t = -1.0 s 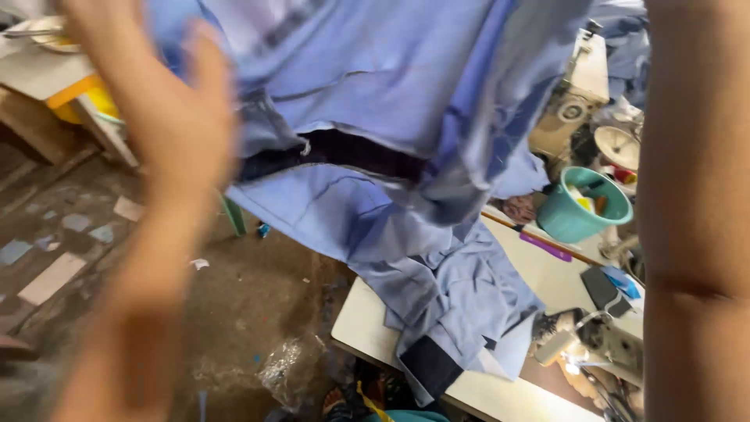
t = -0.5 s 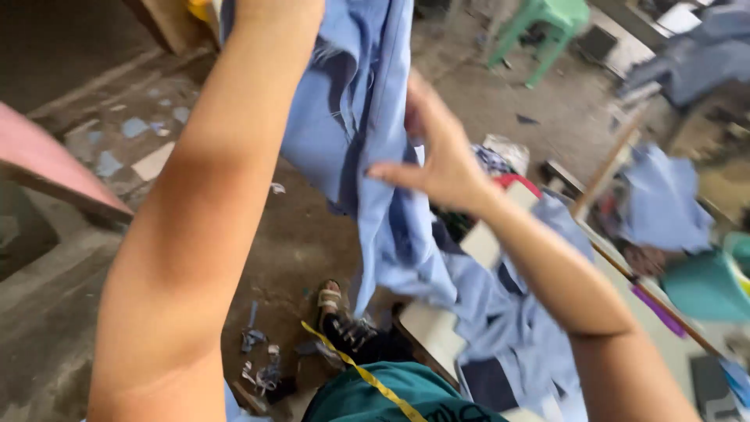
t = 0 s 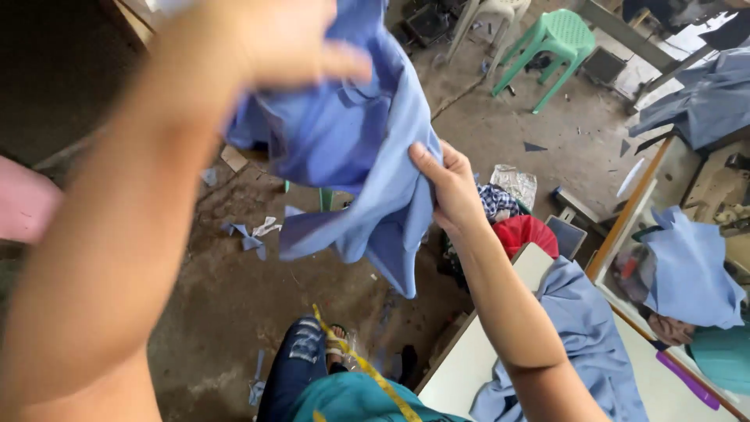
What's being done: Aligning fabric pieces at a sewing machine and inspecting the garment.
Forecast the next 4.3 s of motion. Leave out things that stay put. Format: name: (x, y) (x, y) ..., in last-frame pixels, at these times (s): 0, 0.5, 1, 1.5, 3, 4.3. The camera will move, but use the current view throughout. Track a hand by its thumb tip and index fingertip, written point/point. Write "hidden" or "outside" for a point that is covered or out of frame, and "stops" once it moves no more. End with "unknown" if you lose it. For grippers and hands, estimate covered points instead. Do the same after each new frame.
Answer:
light blue garment with navy trim: (352, 152) (437, 118) (522, 6) outside outside outside
left hand: (374, 74)/(317, 44) (400, 77)/(401, 74) outside outside outside outside
right hand: (413, 146)/(413, 151) (502, 84)/(494, 83) (552, 20)/(553, 12) outside outside outside

